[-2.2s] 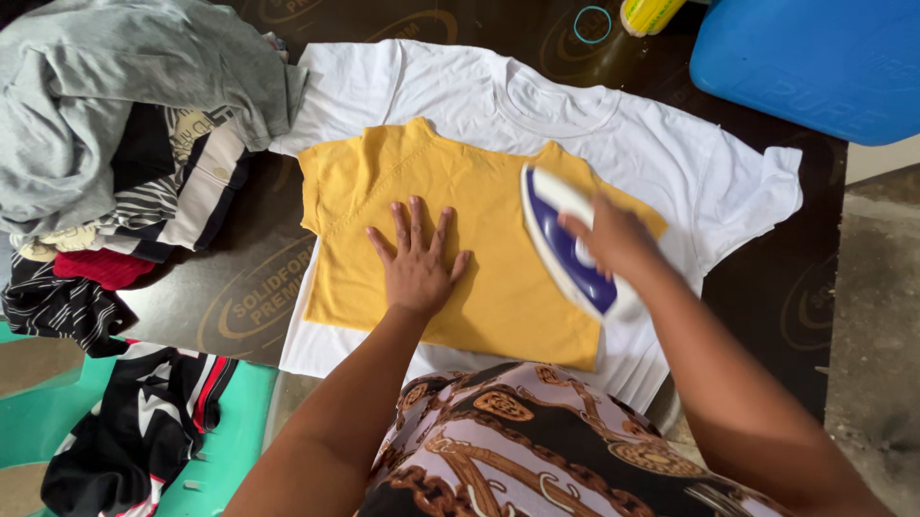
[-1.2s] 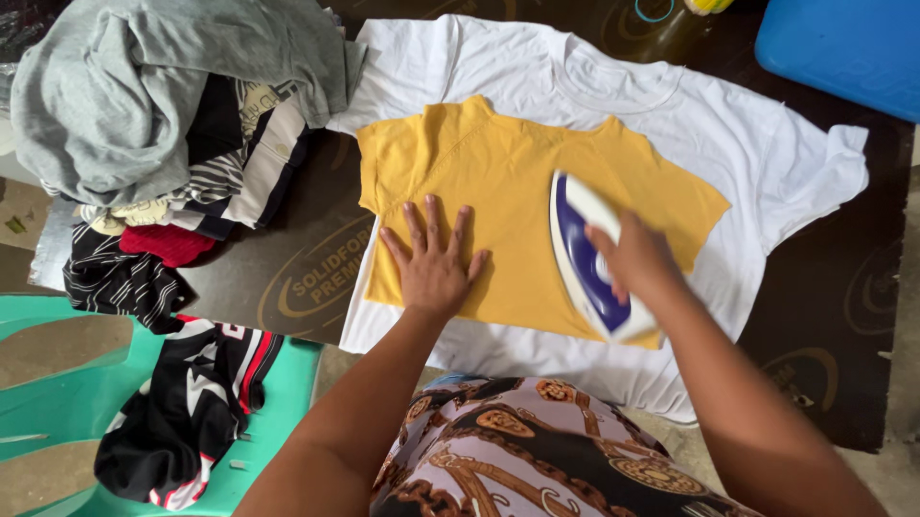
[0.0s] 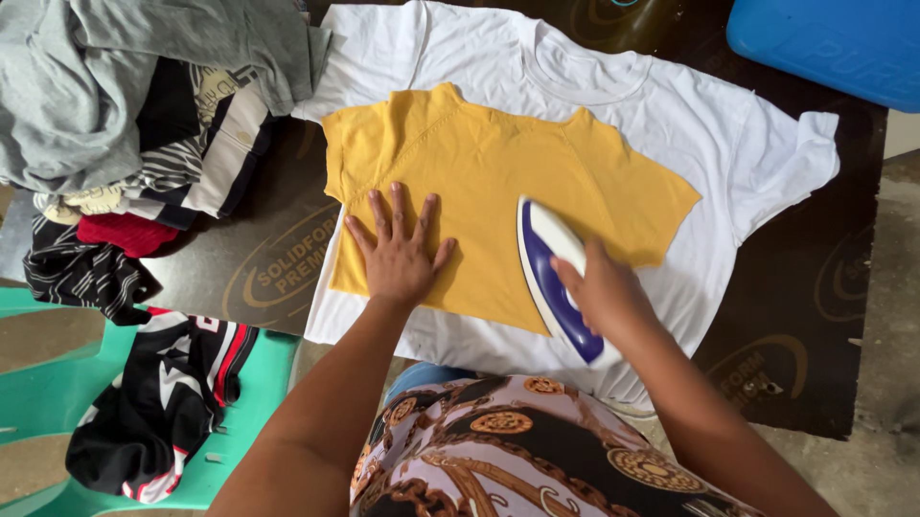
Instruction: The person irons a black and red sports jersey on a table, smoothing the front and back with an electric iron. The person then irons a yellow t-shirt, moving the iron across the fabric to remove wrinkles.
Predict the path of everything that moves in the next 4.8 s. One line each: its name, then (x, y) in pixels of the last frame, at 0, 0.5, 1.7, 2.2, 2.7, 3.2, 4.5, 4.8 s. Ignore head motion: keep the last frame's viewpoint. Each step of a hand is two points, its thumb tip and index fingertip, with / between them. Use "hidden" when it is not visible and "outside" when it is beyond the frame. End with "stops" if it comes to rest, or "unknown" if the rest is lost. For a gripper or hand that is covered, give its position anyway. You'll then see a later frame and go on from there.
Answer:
white and purple electric iron: (565, 283) (599, 270) (532, 229) (510, 191) (524, 204) (486, 247) (468, 270) (422, 258)
left hand: (452, 240)/(432, 194) (545, 288)/(543, 236) (418, 245)/(408, 198) (413, 245)/(404, 199) (410, 243)/(403, 197) (408, 243)/(402, 199) (388, 257)/(376, 223) (369, 267)/(356, 241)
right hand: (552, 262)/(584, 266) (599, 244)/(623, 261) (517, 197)/(547, 211) (496, 153)/(524, 167) (514, 171)/(544, 184) (473, 224)/(504, 229) (449, 256)/(477, 246) (403, 252)/(427, 231)

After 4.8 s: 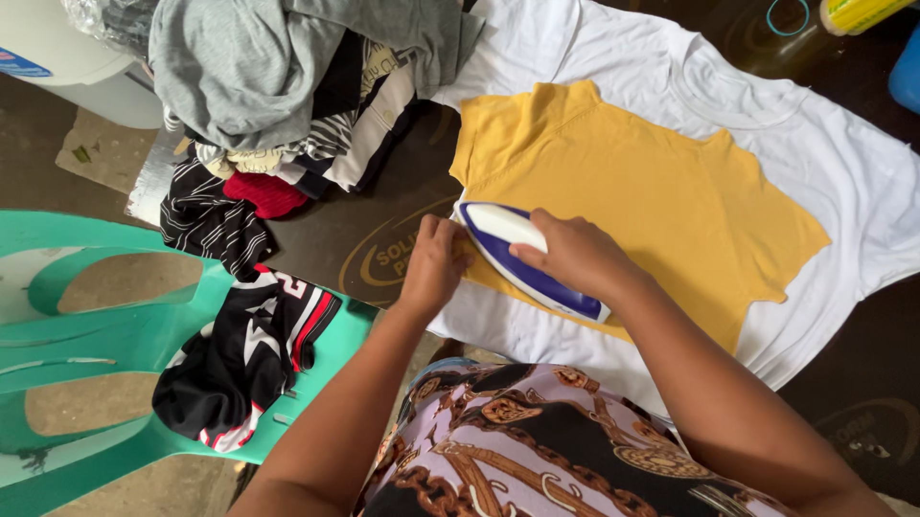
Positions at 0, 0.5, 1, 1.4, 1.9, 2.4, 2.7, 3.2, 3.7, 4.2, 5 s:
white and purple electric iron: (532, 260) (516, 280) (514, 281) (522, 288) (534, 296) (543, 286) (527, 247) (587, 245) (526, 205) (530, 201) (585, 213)
left hand: (468, 261)/(460, 234) (443, 266)/(426, 233) (439, 263)/(420, 230) (437, 263)/(419, 229) (440, 265)/(422, 230) (437, 260)/(437, 240) (485, 260)/(476, 226) (480, 224)/(480, 210) (459, 157)/(438, 143) (463, 171)/(460, 140) (532, 204)/(522, 152)
right hand: (517, 252)/(538, 232) (501, 281)/(520, 260) (497, 281)/(513, 260) (502, 284)/(527, 267) (518, 291)/(545, 284) (525, 270)/(554, 269) (511, 224)/(542, 229) (574, 222)/(600, 232) (512, 179)/(543, 183) (517, 172)/(549, 181) (578, 183)/(607, 193)

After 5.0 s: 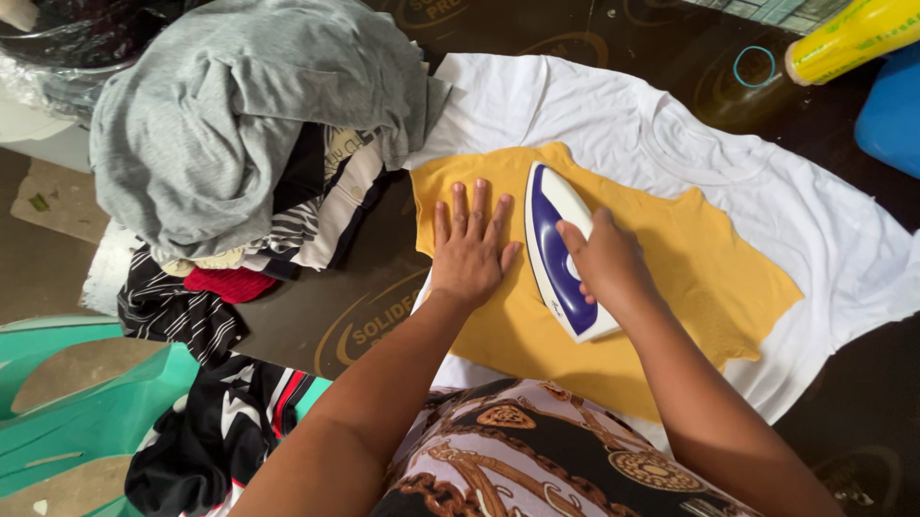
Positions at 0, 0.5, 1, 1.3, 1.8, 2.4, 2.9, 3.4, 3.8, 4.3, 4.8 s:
white and purple electric iron: (568, 253) (583, 227) (585, 224) (581, 251) (573, 261) (552, 283) (663, 336) (650, 261) (655, 296) (683, 320) (689, 278)
left hand: (516, 244)/(504, 194) (516, 245)/(504, 196) (536, 291)/(528, 241) (514, 280)/(496, 232) (507, 276)/(492, 232) (496, 272)/(488, 232) (515, 275)/(509, 230) (590, 284)/(579, 234) stops
right hand: (559, 225)/(587, 232) (569, 192)/(593, 205) (572, 188)/(595, 200) (568, 224)/(595, 230) (560, 230)/(586, 241) (534, 258)/(565, 262) (655, 311)/(678, 326) (643, 229)/(664, 244) (649, 266)/(671, 281) (680, 291)/(701, 302) (687, 249)/(708, 260)

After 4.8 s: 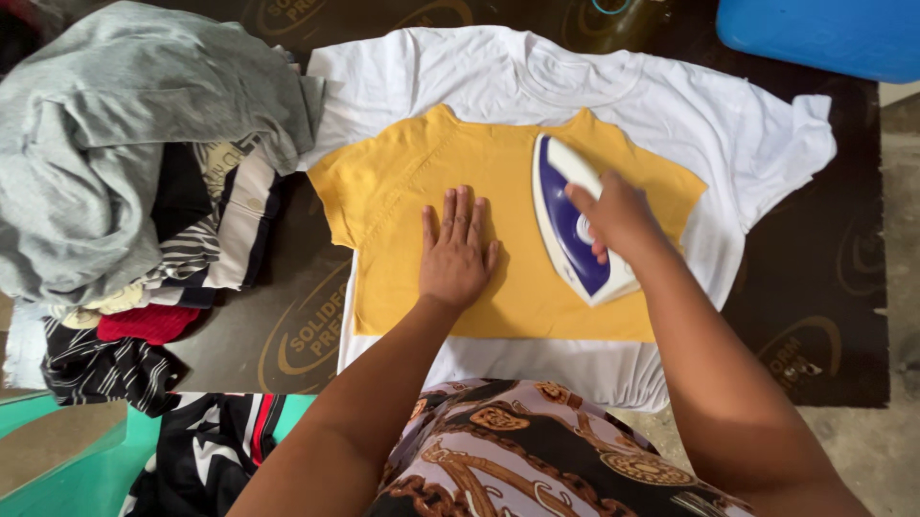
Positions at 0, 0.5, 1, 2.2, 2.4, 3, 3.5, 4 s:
white and purple electric iron: (578, 220) (555, 265) (457, 291) (647, 281) (626, 261) (619, 255) (599, 268) (563, 223)
left hand: (495, 242)/(477, 197) (470, 248)/(454, 203) (380, 236)/(380, 209) (508, 258)/(490, 210) (573, 270)/(563, 220) (569, 252)/(553, 201) (511, 214)/(485, 167) (507, 212)/(481, 163)
right hand: (568, 192)/(593, 199) (538, 249)/(560, 241) (424, 291)/(447, 274) (645, 250)/(664, 262) (620, 228)/(639, 246) (610, 218)/(633, 241) (589, 237)/(614, 257) (549, 187)/(575, 205)

